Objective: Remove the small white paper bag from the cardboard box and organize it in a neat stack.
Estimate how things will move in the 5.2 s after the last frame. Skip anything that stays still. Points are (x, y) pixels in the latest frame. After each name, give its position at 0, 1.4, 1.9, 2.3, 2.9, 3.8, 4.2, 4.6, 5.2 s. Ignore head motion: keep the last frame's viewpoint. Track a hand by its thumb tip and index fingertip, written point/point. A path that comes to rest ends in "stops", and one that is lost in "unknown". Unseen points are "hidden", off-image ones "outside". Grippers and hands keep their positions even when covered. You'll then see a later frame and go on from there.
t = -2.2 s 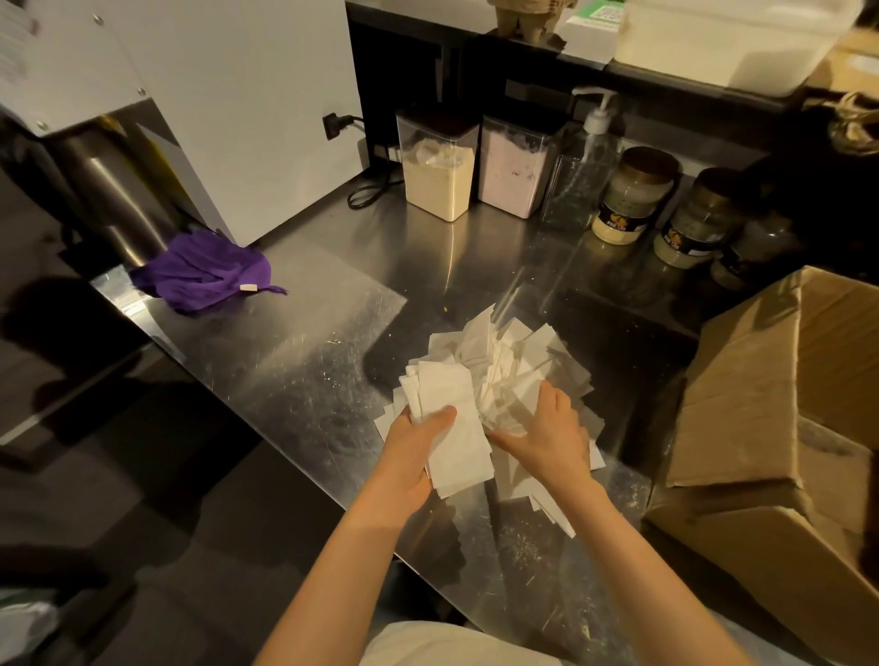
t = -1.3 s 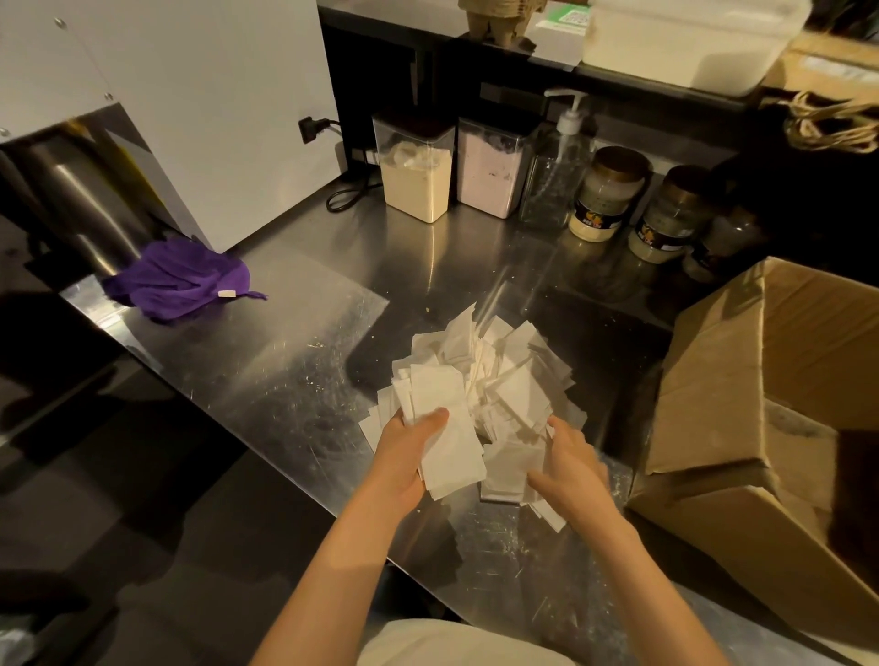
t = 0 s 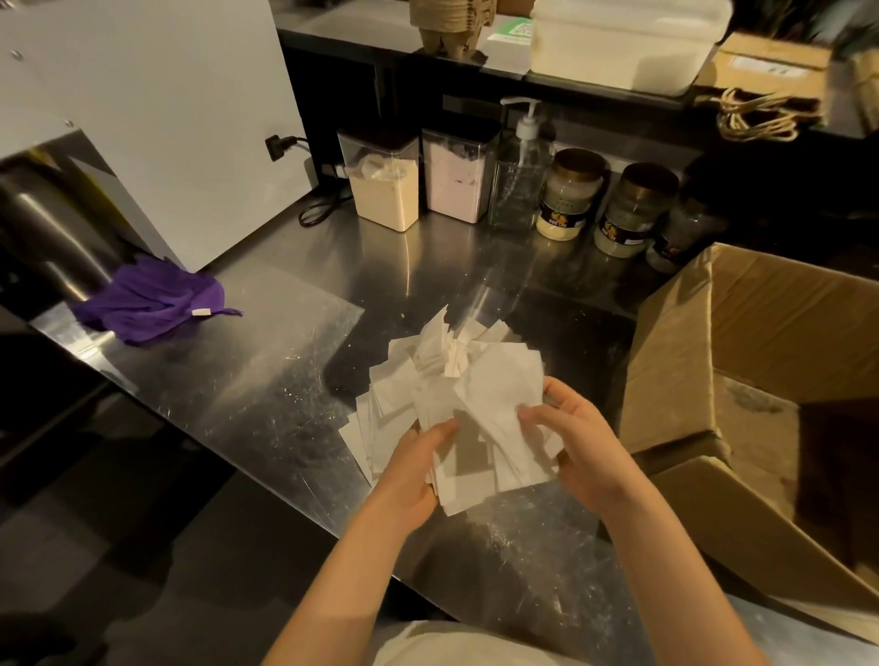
stack of white paper bags: (453, 450) (445, 442) (422, 426) (349, 416) (303, 419) (324, 418) (360, 412) (387, 419) (378, 422)
small bunch of white paper bags: (505, 409) (485, 429) hidden hidden hidden hidden hidden hidden hidden
small bunch of white paper bags: hidden hidden hidden (424, 339) (439, 342) (447, 350) (388, 373) (426, 389) (392, 398)
left hand: (457, 423)/(461, 409) (452, 419)/(452, 402) (425, 409)/(428, 402) (349, 401)/(354, 394) (306, 400)/(314, 389) (323, 397)/(328, 386) (362, 379)/(377, 372) (389, 387)/(397, 382) (376, 393)/(392, 385)
right hand: (513, 404)/(507, 383) (493, 403)/(505, 392) (425, 393)/(422, 398) (448, 358)/(464, 343) (443, 362)/(448, 361) (452, 366)/(448, 363) (396, 377)/(391, 365) (414, 385)/(445, 361) (398, 385)/(396, 372)

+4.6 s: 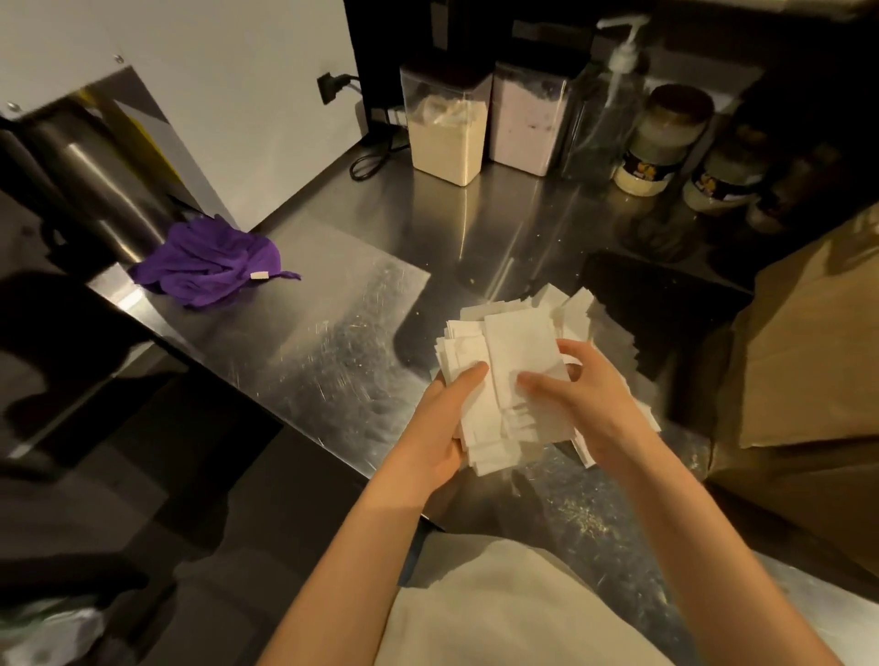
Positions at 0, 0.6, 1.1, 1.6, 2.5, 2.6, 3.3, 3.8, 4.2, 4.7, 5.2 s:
stack of white paper bags: (479, 398) (476, 404) (478, 403) (465, 395) (467, 395) (467, 396) (461, 401) (463, 402) (462, 402) (460, 403) (453, 404)
small bunch of white paper bags: (526, 368) (496, 379) hidden hidden hidden hidden hidden hidden hidden hidden hidden
small white paper bag: hidden hidden hidden hidden hidden hidden (576, 393) (574, 383) (576, 380) (576, 364) (492, 387)
left hand: (485, 365)/(485, 358) (474, 372)/(485, 362) (478, 376)/(481, 362) (456, 370)/(464, 359) (443, 358)/(474, 355) (442, 359)/(473, 358) (460, 380)/(456, 366) (463, 382)/(457, 368) (461, 379)/(457, 368) (463, 382)/(458, 369) (444, 357)/(471, 357)
right hand: (514, 364)/(542, 335) (500, 364)/(499, 349) (489, 372)/(508, 335) (495, 406)/(489, 364) (492, 374)/(499, 336) (487, 374)/(508, 334) (559, 402)/(598, 359) (543, 420)/(585, 387) (574, 404)/(585, 379) (599, 351)/(587, 358) (495, 360)/(492, 374)

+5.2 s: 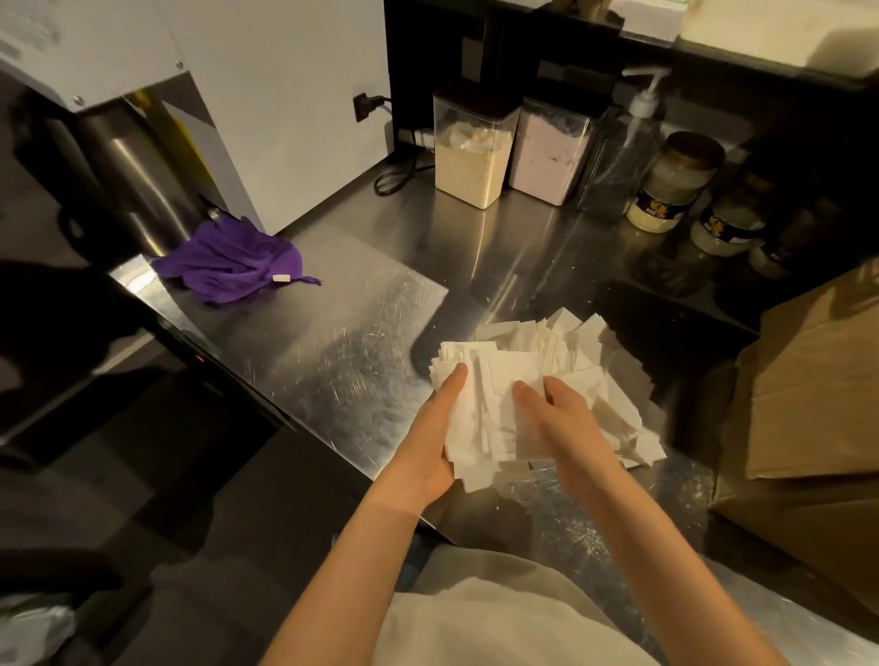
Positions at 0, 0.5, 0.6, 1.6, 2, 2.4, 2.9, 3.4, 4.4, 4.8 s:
stack of white paper bags: (474, 416) (479, 413) (481, 413) (487, 409) (485, 408) (479, 409) (491, 407) (491, 411) (473, 406) (477, 408)
left hand: (470, 369)/(493, 372) (483, 382)/(489, 384) (480, 381)/(490, 383) (475, 379)/(489, 377) (478, 379)/(493, 382) (488, 389)/(495, 382) (462, 374)/(486, 371) (458, 394)/(483, 395) (477, 382)/(482, 381) (474, 399)/(472, 378)
right hand: (517, 377)/(512, 390) (499, 386)/(503, 377) (506, 383)/(509, 377) (543, 374)/(535, 376) (515, 376)/(512, 363) (491, 374)/(492, 347) (529, 377)/(527, 371) (497, 386)/(504, 351) (475, 371)/(513, 325) (483, 432)/(502, 384)

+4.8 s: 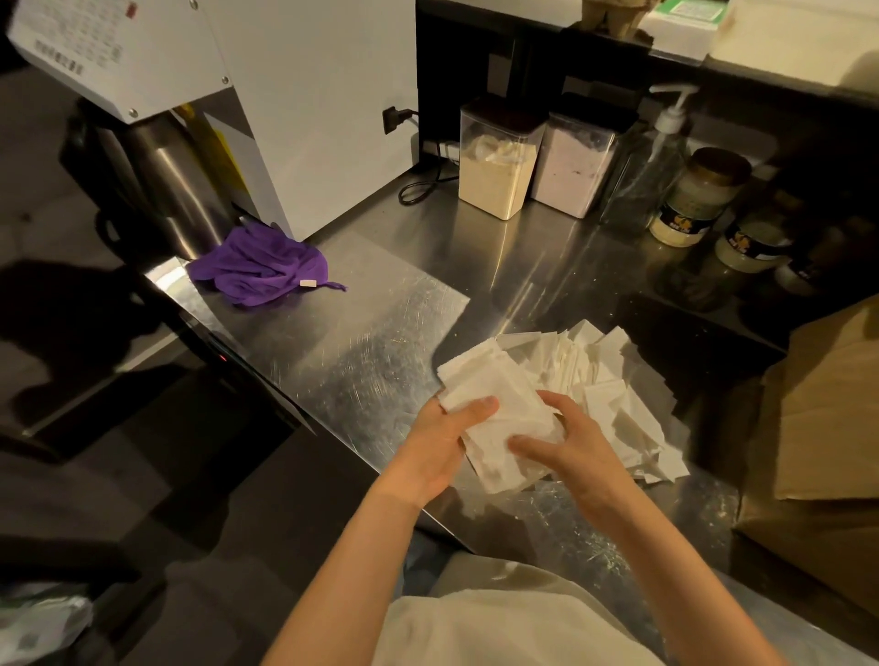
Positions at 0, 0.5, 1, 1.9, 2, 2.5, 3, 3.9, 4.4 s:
stack of white paper bags: (500, 416) (525, 477) (524, 488) (602, 499) (599, 501) (600, 507) (610, 503) (621, 464) (644, 405)
left hand: (498, 408)/(495, 386) (512, 509)/(502, 445) (513, 509)/(508, 457) (572, 523)/(586, 459) (566, 513)/(583, 469) (577, 525)/(591, 471) (578, 519)/(596, 464) (605, 453)/(575, 382) (648, 376)/(641, 355)
right hand: (506, 441)/(525, 394) (529, 514)/(550, 436) (531, 525)/(556, 442) (590, 536)/(646, 471) (595, 532)/(645, 467) (599, 544)/(610, 489) (608, 535)/(632, 479) (598, 483)/(613, 453) (634, 374)/(642, 359)

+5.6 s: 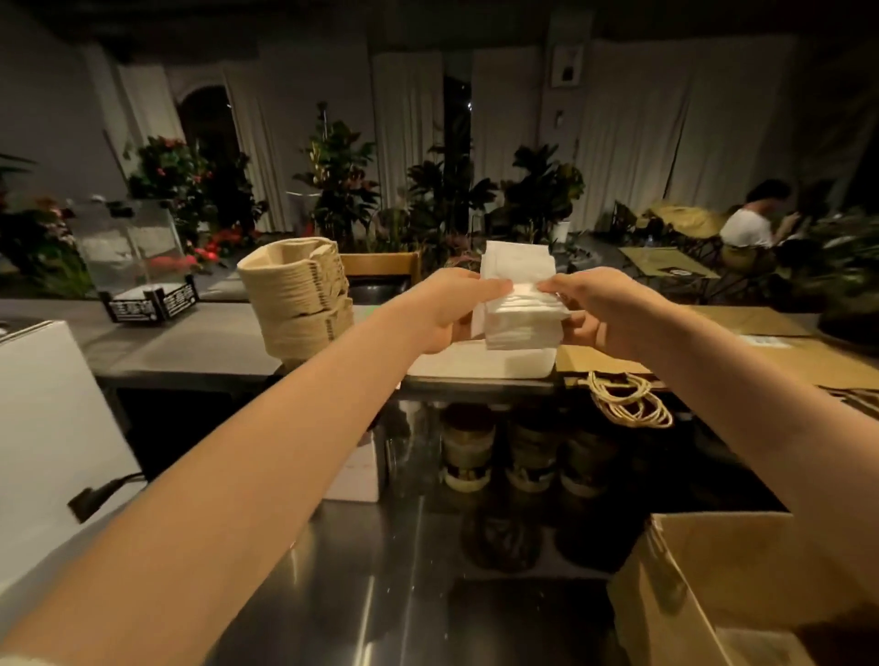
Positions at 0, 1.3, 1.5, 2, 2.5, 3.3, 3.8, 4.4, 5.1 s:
stack of white paper bags: (521, 295) (528, 317) (534, 310) (535, 348) hidden hidden hidden hidden hidden
left hand: (520, 283)/(501, 286) (521, 319)/(517, 314) (514, 300)/(515, 296) (496, 398)/(503, 383) outside outside outside outside outside
right hand: (532, 288)/(532, 294) (537, 313)/(528, 304) (547, 289)/(539, 278) (531, 426)/(528, 385) outside outside outside outside outside

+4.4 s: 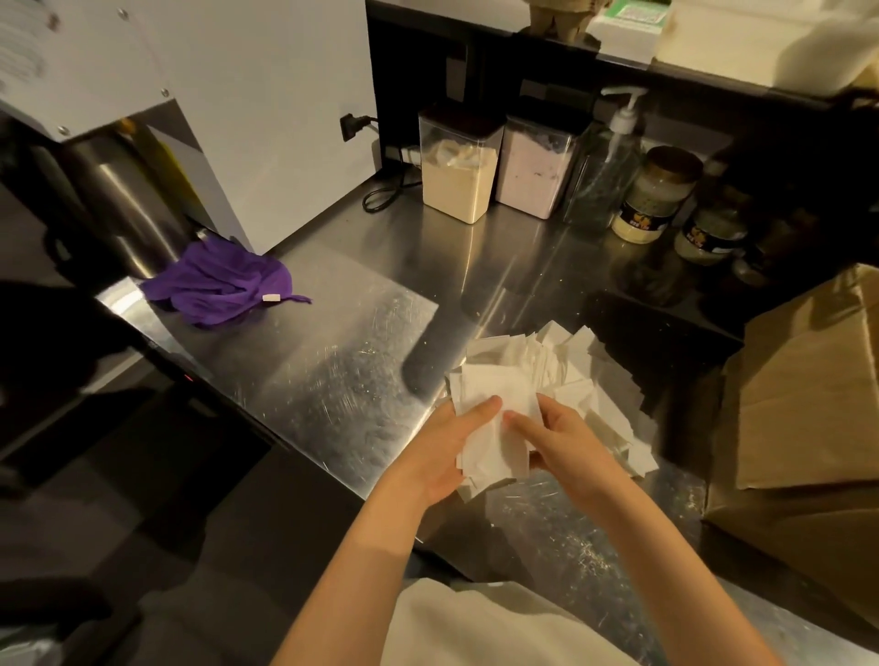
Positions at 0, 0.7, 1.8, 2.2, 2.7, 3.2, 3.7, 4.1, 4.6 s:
thin stack of white paper bags: (492, 426) (410, 404) (398, 425) (403, 430) (405, 434) (421, 437) (437, 435) (388, 439) (390, 439)
left hand: (499, 398)/(505, 390) (404, 388)/(414, 380) (392, 416)/(400, 403) (399, 421)/(404, 411) (401, 424)/(404, 411) (415, 419)/(428, 411) (442, 423)/(449, 414) (386, 424)/(380, 425) (388, 425)/(377, 427)
right hand: (506, 407)/(499, 404) (510, 383)/(511, 370) (479, 413)/(502, 388) (472, 428)/(502, 398) (477, 428)/(501, 402) (494, 402)/(486, 405) (455, 419)/(454, 415) (479, 443)/(501, 431) (473, 450)/(487, 430)

